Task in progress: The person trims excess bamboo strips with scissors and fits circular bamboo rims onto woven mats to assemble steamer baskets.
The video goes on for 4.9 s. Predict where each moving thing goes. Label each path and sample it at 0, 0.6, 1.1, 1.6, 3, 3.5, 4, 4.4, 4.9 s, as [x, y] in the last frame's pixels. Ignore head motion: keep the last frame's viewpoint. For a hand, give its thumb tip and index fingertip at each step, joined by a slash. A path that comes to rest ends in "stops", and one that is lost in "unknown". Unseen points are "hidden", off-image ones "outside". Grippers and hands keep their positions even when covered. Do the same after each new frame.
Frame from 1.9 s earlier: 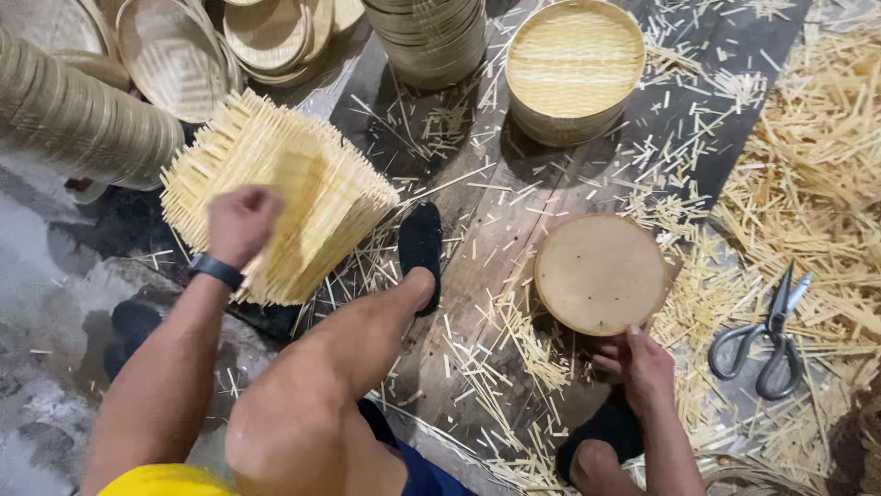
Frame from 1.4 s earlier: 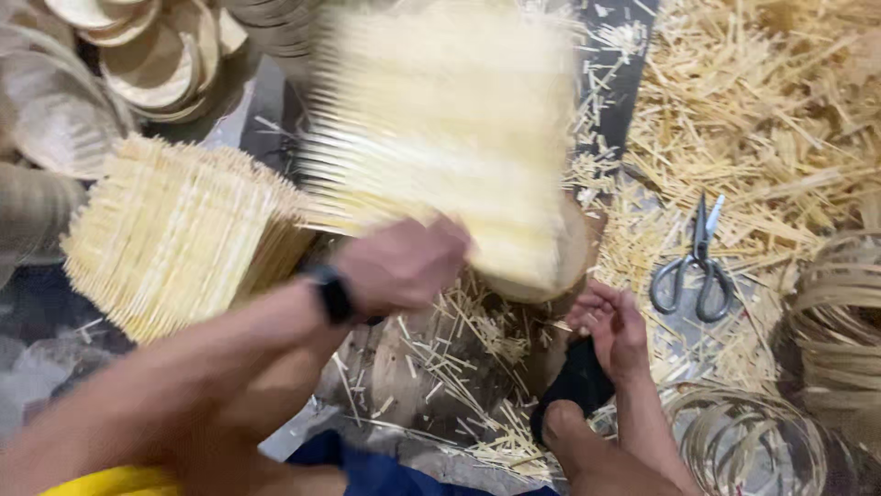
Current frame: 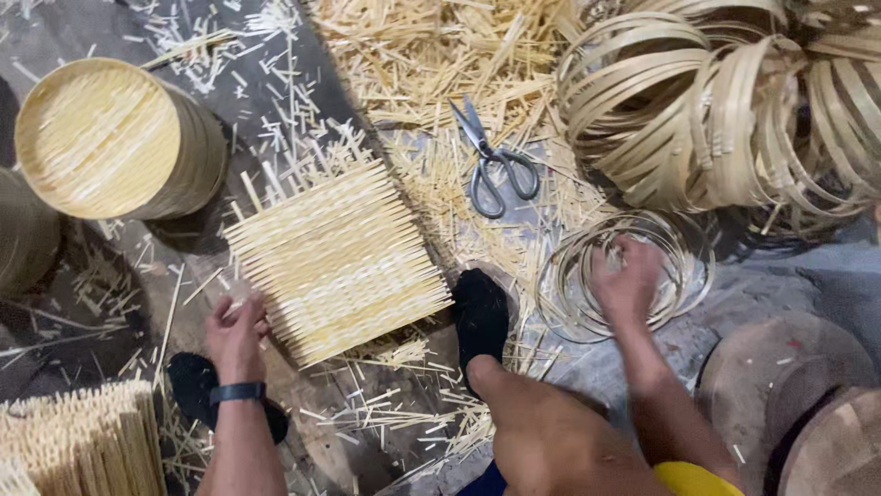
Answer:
thin bamboo hoop: hidden [657, 303] [563, 214] [413, 322] [365, 317] [294, 255] [308, 253] [338, 266] [343, 263]
left hand: [257, 299]/[234, 298] [212, 305]/[192, 304] [333, 274]/[319, 258] [360, 265]/[384, 256] [266, 265]/[271, 294] [191, 278]/[212, 300] [196, 281]/[230, 283] [244, 279]/[256, 286] [285, 289]/[274, 284]
right hand: [597, 252]/[618, 243] [706, 271]/[717, 265] [623, 231]/[624, 226] [385, 261]/[386, 239] [396, 213]/[407, 244] [400, 223]/[393, 264] [384, 214]/[386, 208] [388, 229]/[394, 213] [392, 230]/[396, 218]

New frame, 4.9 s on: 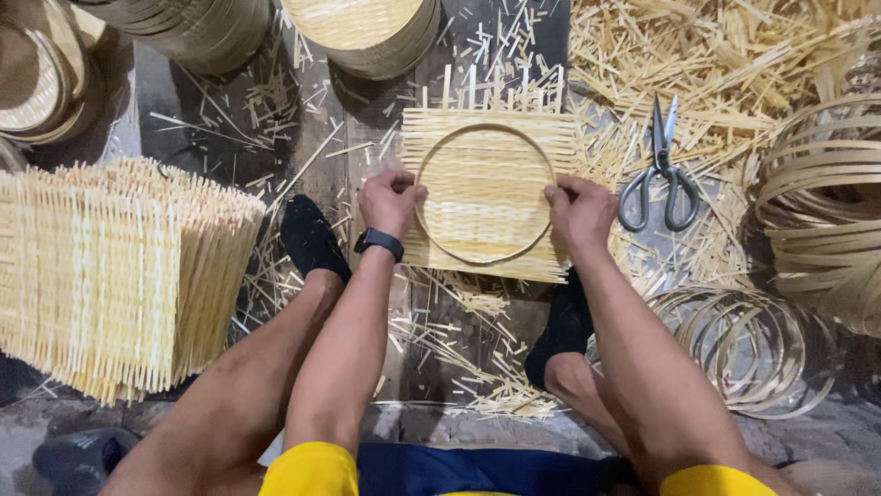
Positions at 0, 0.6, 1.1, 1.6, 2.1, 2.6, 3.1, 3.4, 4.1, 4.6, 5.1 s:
woven bamboo mat: [487, 193] [487, 193] [487, 193] [487, 193] [496, 185] [494, 179] [486, 206] [486, 192] [472, 201] [477, 186] [477, 209]
large metal scissors: [659, 167] [659, 167] [659, 167] [659, 167] [659, 167] [659, 167] [659, 167] [659, 167] [644, 177] [656, 201] [593, 215]
left hand: [419, 189]/[412, 179] [422, 189]/[414, 182] [421, 189]/[415, 185] [419, 193]/[411, 188] [486, 135]/[487, 129] [483, 132]/[484, 130] [484, 131]/[473, 146] [490, 142]/[480, 128] [450, 246]/[438, 216] [496, 226]/[488, 165] [494, 232]/[452, 163]
right hand: [551, 189]/[559, 180] [548, 186]/[557, 180] [548, 189]/[556, 185] [541, 192]/[553, 181] [445, 262]/[447, 218] [452, 243]/[454, 208] [504, 130]/[511, 169] [576, 108]/[558, 124] [624, 221]/[660, 205] [625, 229]/[634, 236] [553, 235]/[554, 255]

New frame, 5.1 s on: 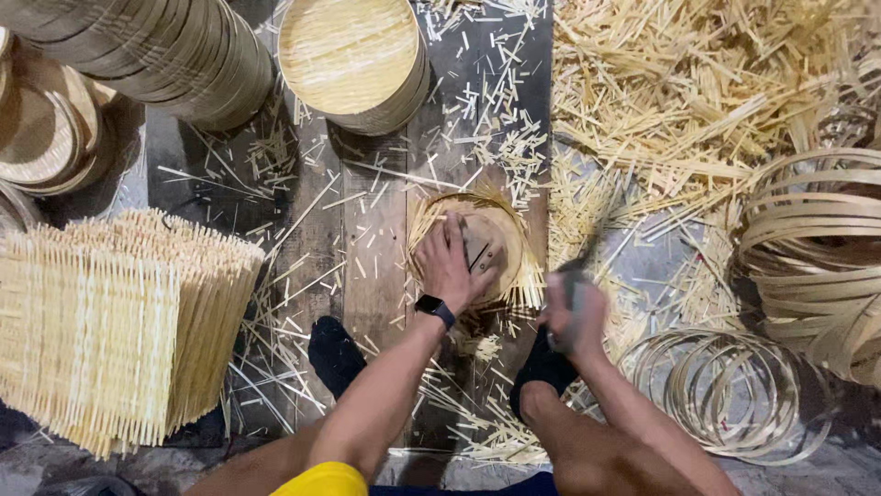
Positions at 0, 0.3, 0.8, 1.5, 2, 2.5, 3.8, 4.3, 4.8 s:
round wooden mold with handle: [475, 249] [475, 256] [471, 258] [478, 262] [480, 263] [472, 267] [475, 264] [476, 266] [464, 268]
woven bamboo mat: [475, 251] [473, 258] [471, 259] [478, 263] [479, 266] [471, 268] [470, 264] [472, 266] [461, 268]
large metal scissors: [584, 259] [558, 252] [566, 266] [546, 244] [543, 242] [544, 239] [545, 237] [540, 240] [538, 239]
left hand: [493, 271]/[450, 208] [484, 282]/[465, 212] [489, 283]/[466, 216] [499, 281]/[476, 214] [487, 294]/[490, 223] [495, 295]/[482, 220] [485, 286]/[465, 221] [489, 302]/[486, 258] [474, 305]/[484, 273]
right hand: [547, 278]/[549, 296] [533, 280]/[542, 291] [546, 287]/[565, 302] [553, 262]/[591, 252] [561, 260]/[583, 251] [562, 253]/[580, 244] [566, 250]/[582, 245] [556, 257]/[576, 252] [557, 251]/[572, 238]

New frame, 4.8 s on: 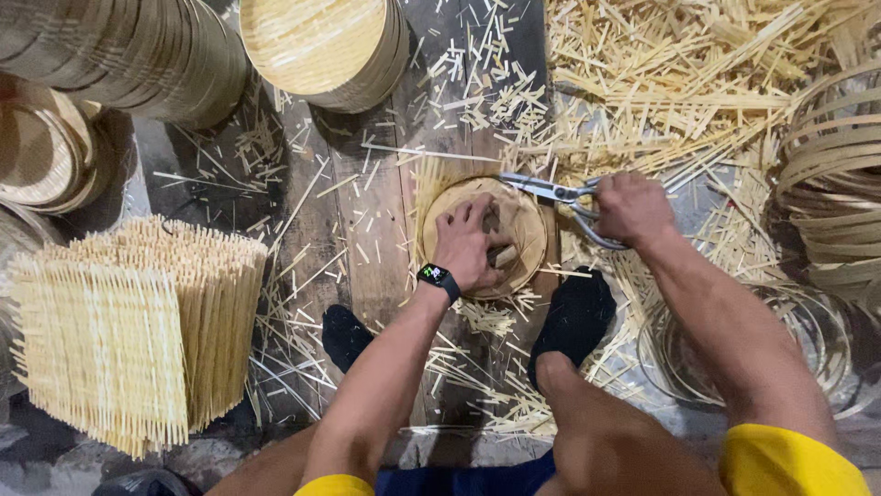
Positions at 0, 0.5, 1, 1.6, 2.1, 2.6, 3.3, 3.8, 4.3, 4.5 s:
round wooden mold with handle: [486, 237] [488, 237] [495, 240] [487, 238] [495, 238] [499, 246] [492, 250] [488, 252] [481, 260] [483, 263]
woven bamboo mat: [483, 237] [485, 237] [494, 240] [486, 238] [495, 238] [499, 246] [492, 250] [488, 252] [481, 260] [483, 263]
large metal scissors: [567, 197] [562, 211] [561, 197] [569, 200] [569, 197] [563, 198] [556, 202] [558, 204] [562, 198] [540, 210]
left hand: [500, 275]/[509, 240] [517, 261]/[509, 227] [514, 277]/[516, 239] [516, 261]/[475, 209] [509, 271]/[507, 203] [485, 279]/[524, 231] [518, 286]/[521, 224] [511, 292]/[524, 242] [513, 299]/[513, 288] [522, 297]/[513, 295]
right hand: [590, 208]/[606, 191] [580, 231]/[611, 217] [581, 214]/[606, 193] [594, 210]/[609, 194] [590, 213]/[616, 195] [575, 217]/[607, 188] [593, 205]/[606, 201] [600, 213]/[604, 196] [578, 216]/[609, 195] [563, 215]/[584, 198]

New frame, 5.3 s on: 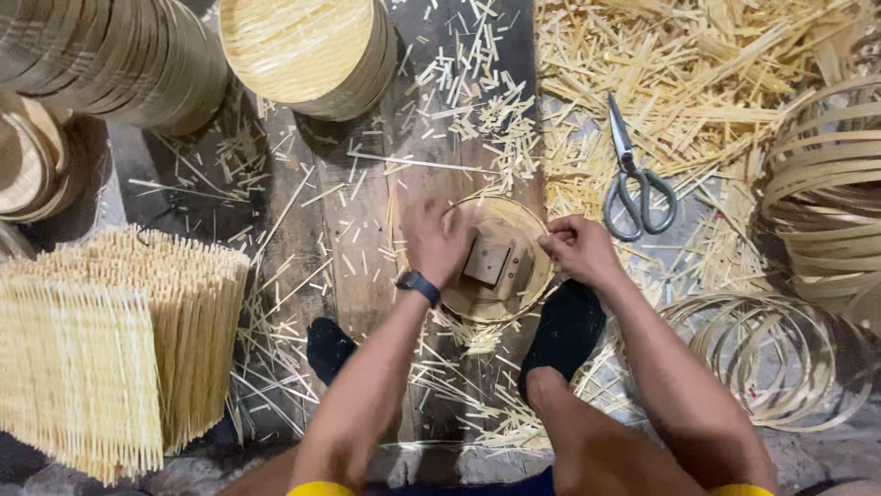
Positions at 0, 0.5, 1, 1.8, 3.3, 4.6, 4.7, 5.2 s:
round wooden mold with handle: [489, 259] [492, 263] [489, 260] [486, 242] [542, 245] [552, 263] stops
woven bamboo mat: [490, 259] [492, 263] [490, 260] [486, 245] [524, 222] [454, 149] [440, 89] [299, 5]
thin bamboo hoop: [490, 259] [492, 263] [490, 260] [486, 245] [524, 225] [454, 149] [440, 89] [299, 5]
left hand: [477, 218]/[454, 203] [481, 196]/[476, 197] [434, 223]/[429, 225] [446, 276]/[453, 274] [487, 252]/[489, 221] [426, 228]/[441, 212] [405, 183]/[409, 177] [319, 101]/[328, 73]
right hand: [549, 237]/[555, 230] [539, 237]/[548, 236] [541, 252]/[553, 250] [535, 265]/[542, 276] [547, 251]/[524, 239] [585, 291]/[567, 253] [582, 293]/[566, 256] [574, 300]/[564, 269]

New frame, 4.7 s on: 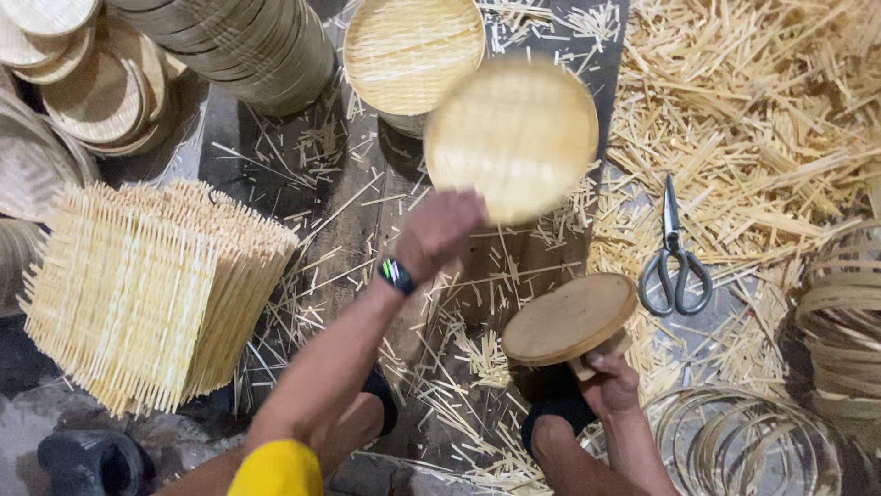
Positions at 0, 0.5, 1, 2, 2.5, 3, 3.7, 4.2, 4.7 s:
round wooden mold with handle: [570, 321] [565, 321] [538, 259] [523, 249] hidden hidden hidden hidden hidden
woven bamboo mat: [511, 139] [410, 35] [415, 36] [425, 19] stops
thin bamboo hoop: [511, 139] [410, 35] [415, 36] [425, 19] stops
woven bamboo mat: [118, 303] [118, 303] [118, 303] [24, 204] [524, 266] [519, 267] [528, 246] stops
thin bamboo hoop: hidden hidden hidden hidden hidden hidden [810, 482] [762, 326] [626, 427]
left hand: [461, 212]/[466, 207] [407, 120]/[423, 100] [409, 112]/[415, 80] [75, 259]/[78, 233] [508, 336]/[512, 306] [452, 259]/[448, 249] [417, 214]/[396, 198] [623, 341]/[642, 304] [540, 282]/[577, 285]
right hand: [598, 356]/[587, 318] [585, 361]/[579, 330] [553, 309]/[555, 276] [597, 281]/[587, 281] [582, 285]/[588, 280] [583, 290]/[598, 282] [817, 490]/outside [806, 431]/[815, 430] [599, 328]/[623, 314]

